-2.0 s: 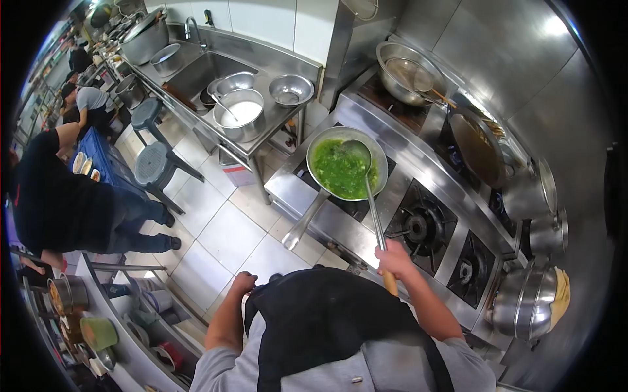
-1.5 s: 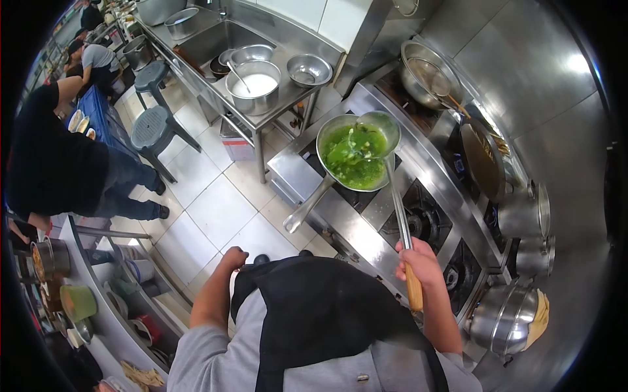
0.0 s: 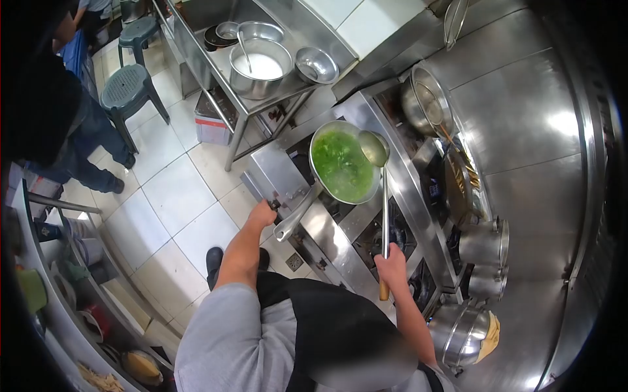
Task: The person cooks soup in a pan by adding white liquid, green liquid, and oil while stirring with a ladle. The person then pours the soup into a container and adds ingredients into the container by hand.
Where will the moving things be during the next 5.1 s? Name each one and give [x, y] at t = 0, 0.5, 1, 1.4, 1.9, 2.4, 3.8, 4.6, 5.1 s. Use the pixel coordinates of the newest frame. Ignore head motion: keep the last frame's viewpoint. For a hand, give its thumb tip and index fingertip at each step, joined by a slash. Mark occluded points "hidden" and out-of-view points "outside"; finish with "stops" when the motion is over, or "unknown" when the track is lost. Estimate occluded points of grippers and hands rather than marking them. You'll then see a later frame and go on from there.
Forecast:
steel ladle with wooden handle: [385, 206] [369, 223] [373, 223] [388, 197] [370, 217] [357, 231] [402, 220] [398, 216] [406, 214]
yellow oil squeeze bottle: hidden hidden hidden hidden hidden hidden [345, 155] [351, 119] [386, 124]
stove burner knob: [274, 205] [262, 210] hidden hidden hidden hidden hidden hidden hidden
left hand: [273, 210]/[267, 203] [263, 216]/[257, 208] [132, 319]/[138, 318] unknown
right hand: [380, 256]/[385, 255] [382, 262]/[379, 259] [362, 254]/[361, 252] [309, 270]/[315, 266] [312, 270]/[318, 269] [332, 272]/[338, 269] [382, 266]/[382, 266] [380, 267]/[379, 266] [385, 266]/[385, 266]

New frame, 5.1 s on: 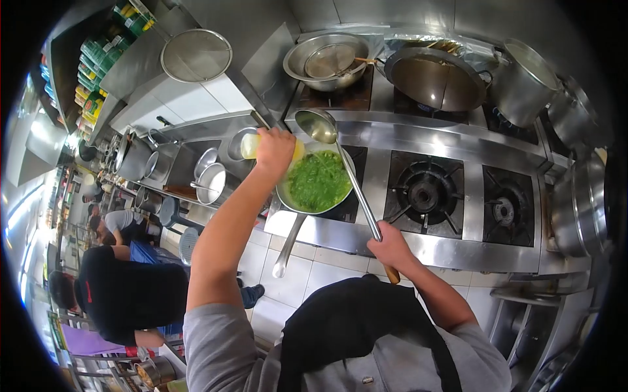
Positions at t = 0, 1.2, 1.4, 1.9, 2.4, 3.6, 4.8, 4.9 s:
steel ladle with wooden handle: [353, 181] [329, 197] [266, 196] [242, 229] [308, 229] [342, 205] [326, 210] [325, 210]
yellow oil squeeze bottle: [272, 147] [169, 352] outside hidden hidden hidden hidden hidden
stove burner knob: hidden hidden hidden hidden [266, 285] [307, 244] stops
left hand: [285, 148]/[286, 141] [172, 360]/[152, 352] outside unknown
right hand: [374, 240]/[379, 238] [350, 242]/[351, 237] [297, 273]/[299, 267] [266, 293]/[265, 283] [324, 269]/[331, 268] [361, 272]/[363, 265] [349, 277]/[351, 270] [349, 274]/[351, 268]

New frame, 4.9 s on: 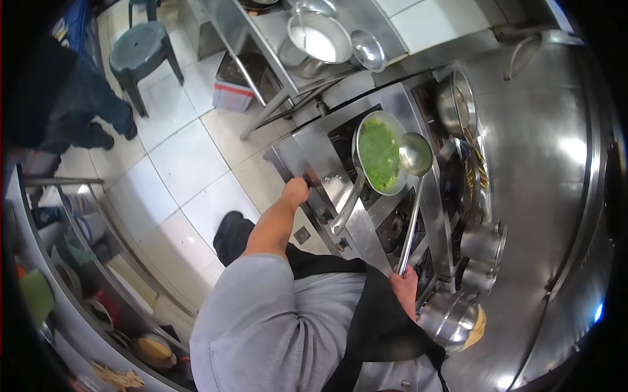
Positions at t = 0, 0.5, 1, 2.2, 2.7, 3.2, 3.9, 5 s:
steel ladle with wooden handle: [414, 214] [411, 210] [413, 216] [417, 216] [420, 198] [433, 183] [441, 198] [431, 217]
tan cloth: [118, 377] [118, 377] [118, 377] [118, 377] [118, 377] [109, 383] [92, 352] [351, 213]
left hand: [307, 190]/[300, 187] [306, 189]/[301, 188] [251, 210]/[248, 205] [360, 220]/[354, 229] [136, 274]/[136, 271] [113, 387]/[116, 389] unknown
right hand: [393, 274]/[396, 269] [393, 272]/[396, 266] [392, 265]/[395, 265] [392, 263]/[393, 262] [392, 236]/[394, 231] [400, 217]/[398, 219] [408, 229]/[409, 225] [401, 258]/[402, 257]

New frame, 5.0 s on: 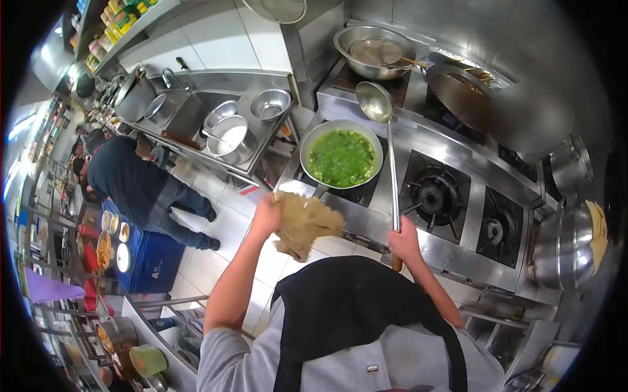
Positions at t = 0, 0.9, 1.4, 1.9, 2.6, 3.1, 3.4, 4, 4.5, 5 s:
steel ladle with wooden handle: [394, 171] [382, 189] [364, 170] [386, 183] [379, 204] [374, 200] [379, 169] [355, 198] [364, 212] [358, 202]
tan cloth: [304, 223] [306, 236] [300, 234] [300, 233] [316, 237] stops
left hand: [284, 199]/[286, 195] [311, 222]/[321, 230] [307, 221]/[314, 230] [308, 219]/[317, 229] [323, 222]/[331, 230] stops
right hand: [391, 230]/[394, 229] [390, 247]/[397, 244] [395, 217]/[398, 210] [437, 226]/[435, 216] [383, 255]/[387, 251] [381, 255]/[386, 253] [400, 219]/[405, 214] [385, 247]/[387, 239] [389, 278]/[395, 271] [384, 251]/[388, 245]

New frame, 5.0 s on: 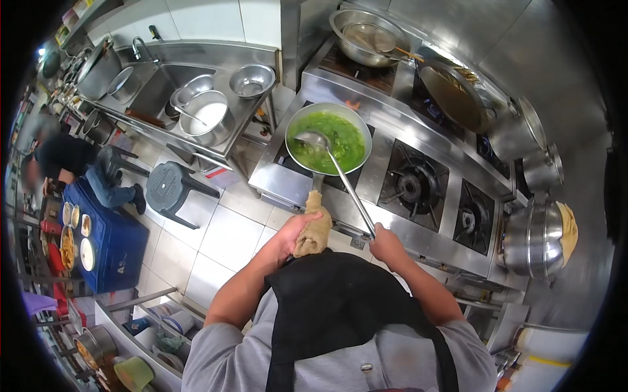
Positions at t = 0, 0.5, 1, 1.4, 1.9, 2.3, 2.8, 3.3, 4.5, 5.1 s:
steel ladle with wooden handle: [349, 191] [362, 166] [359, 191] [371, 199] [358, 180] [364, 161] [362, 172] [366, 201] [373, 186] [327, 295]
long-handled metal pan: [328, 139] [327, 139] [322, 141] [323, 139] [325, 138] [325, 139] [325, 140] [324, 139] [313, 167] [243, 276]
tan cloth: [313, 228] [312, 228] [312, 227] [312, 227] [313, 227] [310, 227] [309, 227] [308, 228] [306, 267] [304, 344]
left hand: [321, 212]/[326, 222] [321, 212]/[327, 222] [320, 213]/[325, 221] [320, 211]/[327, 221] [317, 210]/[327, 218] [318, 212]/[326, 222] [318, 213]/[324, 222] [317, 213]/[324, 222] [313, 255]/[318, 258] [304, 337]/[310, 330]
right hand: [377, 241]/[380, 235] [382, 216]/[385, 207] [380, 250]/[381, 246] [399, 264]/[403, 258] [391, 234]/[393, 226] [389, 215]/[391, 208] [411, 212]/[409, 202] [394, 262]/[397, 255] [396, 238]/[399, 229] [381, 319]/[377, 314]

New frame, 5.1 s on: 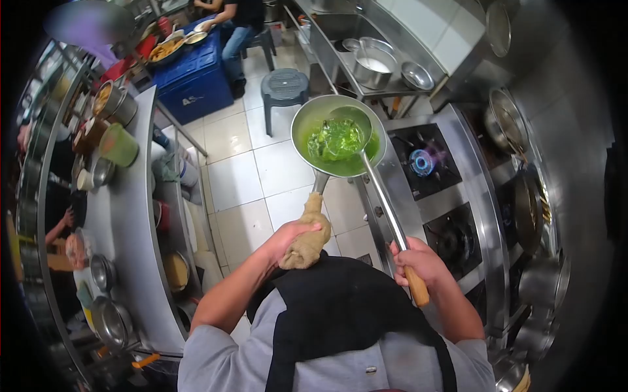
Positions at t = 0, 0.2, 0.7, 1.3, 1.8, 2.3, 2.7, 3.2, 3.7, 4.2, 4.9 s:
steel ladle with wooden handle: [383, 198] [348, 186] [205, 189] [93, 222] [60, 236] [93, 221] [112, 209] [109, 204] [101, 200] [99, 199] [90, 199]
long-handled metal pan: [339, 136] [281, 134] [122, 200] [73, 256] [73, 285] [73, 301] [72, 286] [65, 263] [61, 249] [58, 244] [58, 236]
tan cloth: [306, 235] [266, 247] [161, 299] [132, 315] [127, 304] [129, 319] [129, 317] [116, 303] [107, 290] [103, 283] [105, 276]
clear plastic container: hidden hidden [62, 272] [60, 259] [59, 251] [89, 239] [107, 220] stops
left hand: [319, 225]/[321, 231] [276, 236]/[283, 239] [156, 290]/[170, 284] [123, 307]/[132, 299] [119, 303]/[126, 295] [120, 318]/[126, 309] [120, 316]/[126, 307] [105, 299]/[113, 292] [97, 286]/[106, 282] [95, 278]/[101, 275] [100, 270]/[101, 265]
right hand: [396, 258]/[396, 253] [368, 266]/[370, 258] [257, 257]/[261, 250] [129, 228]/[128, 225] [73, 231]/[74, 233] [114, 217]/[117, 214] [140, 205]/[143, 196] [141, 209]/[144, 201] [131, 204]/[134, 197] [129, 203]/[132, 196] [122, 190]/[118, 184]

